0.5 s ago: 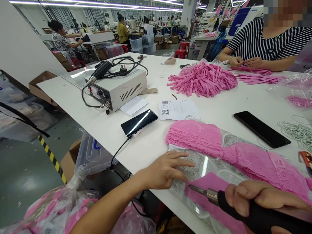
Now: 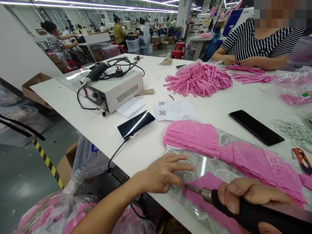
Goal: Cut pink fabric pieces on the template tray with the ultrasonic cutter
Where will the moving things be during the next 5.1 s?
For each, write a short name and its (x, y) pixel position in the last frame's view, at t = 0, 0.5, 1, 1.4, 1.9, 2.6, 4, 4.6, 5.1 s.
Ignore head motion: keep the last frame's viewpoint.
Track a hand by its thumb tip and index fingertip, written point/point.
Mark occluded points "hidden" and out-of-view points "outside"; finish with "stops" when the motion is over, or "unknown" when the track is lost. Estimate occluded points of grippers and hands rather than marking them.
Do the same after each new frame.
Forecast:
black handheld ultrasonic cutter: (253, 214) (300, 203) outside (305, 194) (301, 194) (293, 198) outside outside outside
left hand: (173, 179)/(181, 189) (178, 180)/(190, 187) (208, 188)/(212, 190) (208, 190)/(212, 190) (206, 192)/(210, 192) (192, 196)/(200, 196) (209, 191)/(217, 187) (204, 192)/(214, 185) (201, 193)/(213, 186)
right hand: (257, 221)/(250, 207) (303, 198)/(292, 188) (307, 190)/(300, 181) (303, 187)/(296, 183) (299, 187)/(297, 189) (290, 187)/(291, 192) outside outside outside

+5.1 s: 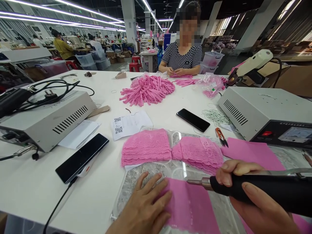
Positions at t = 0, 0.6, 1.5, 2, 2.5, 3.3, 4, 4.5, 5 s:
black handheld ultrasonic cutter: (251, 189) (260, 187) (287, 195) (287, 194) (304, 207) (307, 211) outside outside (304, 225)
left hand: (165, 209)/(172, 195) (165, 202)/(171, 194) (161, 201)/(169, 193) (160, 200)/(168, 194) (162, 205)/(172, 196) (162, 207)/(172, 197) (160, 205)/(172, 195) (163, 205)/(171, 196) (160, 204)/(171, 198)
right hand: (243, 179)/(239, 176) (245, 175)/(241, 174) (275, 183)/(274, 182) (271, 182)/(268, 180) (301, 197)/(291, 194) (296, 202)/(287, 198) outside/(303, 222) outside/(299, 225) (308, 216)/(291, 209)

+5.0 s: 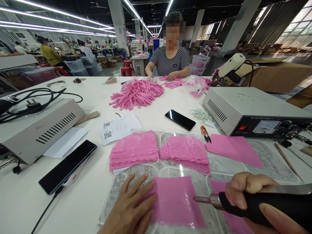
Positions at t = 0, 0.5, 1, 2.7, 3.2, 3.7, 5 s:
black handheld ultrasonic cutter: (257, 205) (230, 184) (228, 182) outside outside outside (297, 184)
right hand: (259, 197)/(249, 192) (219, 176)/(218, 174) (216, 173)/(216, 172) outside outside outside (274, 171)/(273, 172)

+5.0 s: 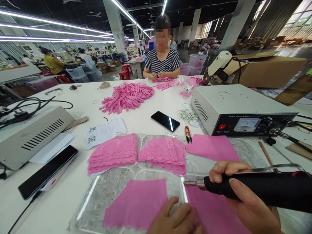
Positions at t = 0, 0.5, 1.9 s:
black handheld ultrasonic cutter: (246, 187) (251, 194) hidden
left hand: (199, 222)/(199, 226) (197, 231)/(197, 232) outside
right hand: (228, 175)/(229, 175) (241, 184)/(237, 184) unknown

